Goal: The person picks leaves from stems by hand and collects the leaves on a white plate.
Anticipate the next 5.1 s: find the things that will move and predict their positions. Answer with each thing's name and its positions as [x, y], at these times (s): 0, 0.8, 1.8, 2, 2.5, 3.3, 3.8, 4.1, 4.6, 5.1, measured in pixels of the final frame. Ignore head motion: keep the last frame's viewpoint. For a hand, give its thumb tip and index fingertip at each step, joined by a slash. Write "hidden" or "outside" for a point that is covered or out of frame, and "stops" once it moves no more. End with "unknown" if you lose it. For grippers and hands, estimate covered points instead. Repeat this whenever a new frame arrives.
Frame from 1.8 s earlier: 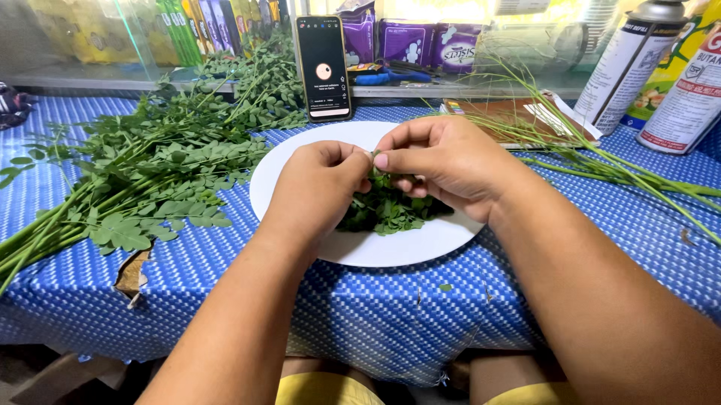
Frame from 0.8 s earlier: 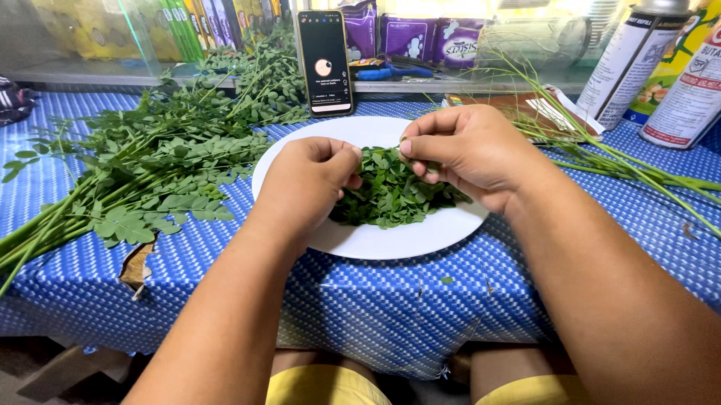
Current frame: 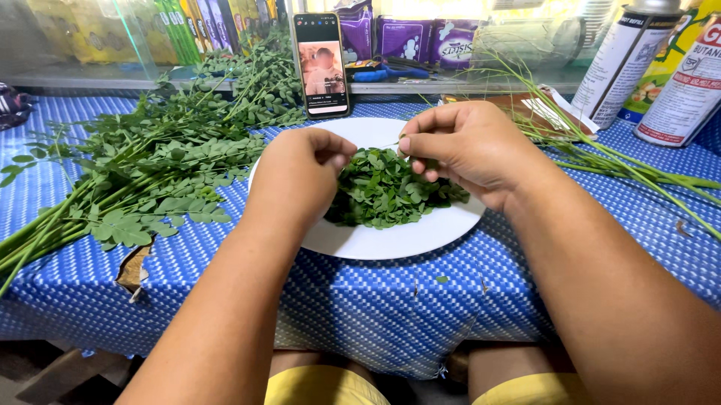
small moringa sprig: [392, 144] [351, 141] [443, 161] [480, 139] hidden hidden hidden hidden hidden hidden
small moringa sprig: hidden hidden hidden hidden hidden [392, 160] [379, 163] [381, 159] [384, 149] [374, 148]
left hand: [343, 161]/[349, 154] [332, 155]/[329, 154] [433, 159]/[423, 159] [432, 168]/[427, 167] [426, 199]/[409, 181] [390, 166]/[377, 169] [378, 159]/[372, 163] [371, 155]/[368, 159] [360, 151]/[358, 156] [342, 154]/[340, 157]
right hand: [405, 147]/[403, 142] [382, 144]/[376, 134] [455, 154]/[450, 151] [496, 138]/[490, 141] [467, 172]/[444, 163] [404, 164]/[396, 156] [386, 159]/[383, 155] [395, 155]/[392, 149] [403, 149]/[402, 144] [394, 149]/[392, 142]

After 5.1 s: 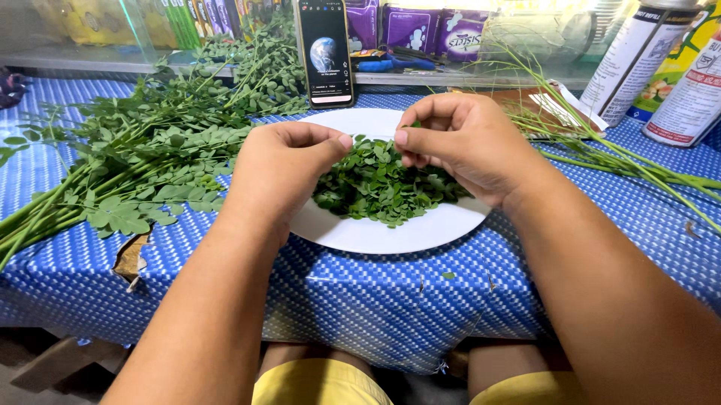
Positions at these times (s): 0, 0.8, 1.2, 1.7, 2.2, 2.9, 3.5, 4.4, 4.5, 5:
small moringa sprig: [381, 137] [393, 137] [379, 136] [367, 136] [526, 129] hidden hidden hidden hidden hidden
small moringa sprig: hidden hidden hidden hidden hidden [461, 184] [413, 150] [377, 146] stops
left hand: [347, 143]/[344, 146] [337, 163]/[333, 162] [361, 131]/[351, 134] [360, 135]/[352, 138] [409, 156]/[399, 159] [412, 178]/[404, 173] [400, 144]/[398, 150] [367, 155]/[367, 158] [366, 152]/[366, 158] [346, 152]/[352, 157]
right hand: [402, 139]/[400, 132] [397, 139]/[397, 131] [387, 146]/[381, 138] [379, 142]/[371, 124] [533, 128]/[533, 129] [463, 180]/[455, 175] [420, 136]/[411, 130] [381, 146]/[377, 145] [381, 147]/[375, 143] [390, 142]/[388, 140]

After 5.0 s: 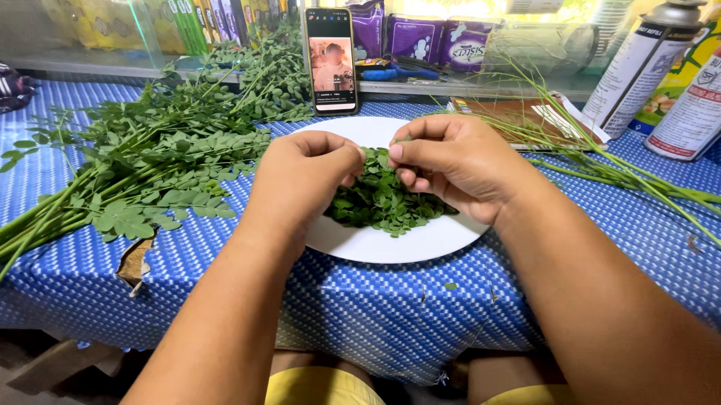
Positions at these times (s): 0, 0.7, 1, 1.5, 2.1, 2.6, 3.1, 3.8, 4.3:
small moringa sprig: [381, 158] [385, 154] [382, 150] [385, 150] [465, 132] hidden hidden hidden hidden
small moringa sprig: hidden hidden hidden hidden hidden hidden [424, 170] [392, 165] [399, 159]
left hand: [354, 160]/[359, 165] [375, 150]/[373, 153] [365, 149]/[365, 152] [343, 141]/[345, 148] [408, 160]/[401, 167] [421, 178]/[414, 181] [417, 165]/[411, 170] [393, 160]/[393, 167] [378, 160]/[380, 168]
right hand: [397, 151]/[395, 149] [396, 154]/[392, 150] [399, 148]/[396, 144] [397, 148]/[393, 142] [474, 146]/[472, 134] [480, 211]/[453, 213] [437, 165]/[425, 161] [403, 158]/[392, 156] [421, 154]/[417, 153]

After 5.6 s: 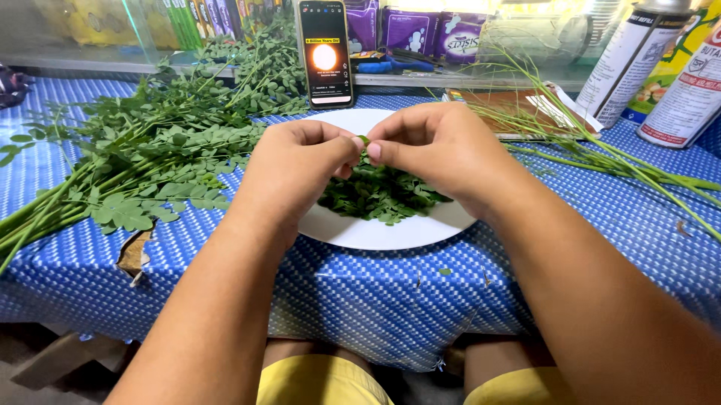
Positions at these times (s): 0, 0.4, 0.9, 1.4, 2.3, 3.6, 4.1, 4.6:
small moringa sprig: [365, 143] [434, 125] hidden hidden hidden hidden hidden hidden
small moringa sprig: hidden hidden hidden [405, 156] [392, 145] [393, 147] [369, 148] [457, 135]
left hand: [354, 145]/[357, 154] [368, 147]/[369, 158] [373, 161]/[364, 168] [372, 148]/[362, 155] [384, 149]/[377, 154] [366, 151]/[355, 161] [360, 152]/[349, 161] [380, 157]/[368, 166]
right hand: [372, 152]/[365, 149] [435, 131]/[434, 122] [435, 168]/[422, 155] [408, 166]/[414, 154] [397, 150]/[390, 141] [410, 150]/[407, 143] [381, 158]/[378, 148] [462, 145]/[463, 138]

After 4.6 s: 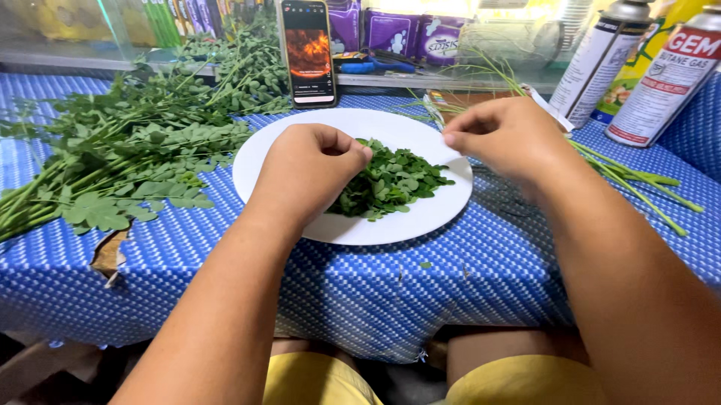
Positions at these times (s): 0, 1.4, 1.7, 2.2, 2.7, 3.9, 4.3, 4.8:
left hand: [367, 155]/[355, 163] [374, 153]/[371, 156] [371, 154]/[364, 167] [359, 155]/[353, 163] [346, 155]/[340, 162] [363, 157]/[356, 167] [370, 162]/[360, 166] [358, 165]/[356, 164]
right hand: [447, 144]/[447, 137] [397, 151]/[387, 145] [384, 156]/[372, 147] [398, 151]/[391, 145] [400, 144]/[394, 137] [404, 148]/[402, 144] [478, 135]/[483, 120] [439, 167]/[406, 147]

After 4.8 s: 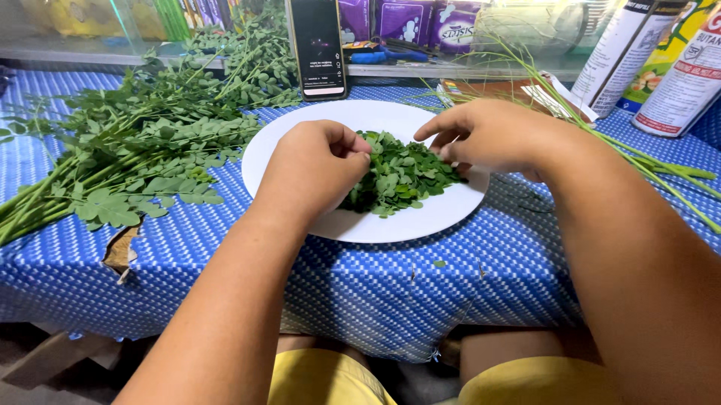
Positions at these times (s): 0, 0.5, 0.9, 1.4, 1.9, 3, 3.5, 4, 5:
clump of moringa leaves: [406, 171] [403, 162] [403, 140] [396, 168] hidden hidden hidden hidden hidden
small dark green moringa sprig: hidden hidden hidden hidden hidden [421, 151] [409, 121] [398, 135] [401, 150]
left hand: [362, 158]/[360, 156] [368, 158]/[364, 157] [395, 154]/[374, 145] [366, 147]/[364, 146] [363, 151]/[362, 152] [352, 140]/[351, 149] [363, 151]/[365, 151] [371, 141]/[374, 144] [391, 154]/[393, 144]
right hand: [446, 160]/[412, 139] [424, 164]/[410, 151] [401, 119]/[395, 119] [436, 140]/[404, 119] [388, 162]/[381, 151] [423, 157]/[409, 147] [416, 121]/[410, 115] [422, 132]/[402, 116] [414, 143]/[410, 137]

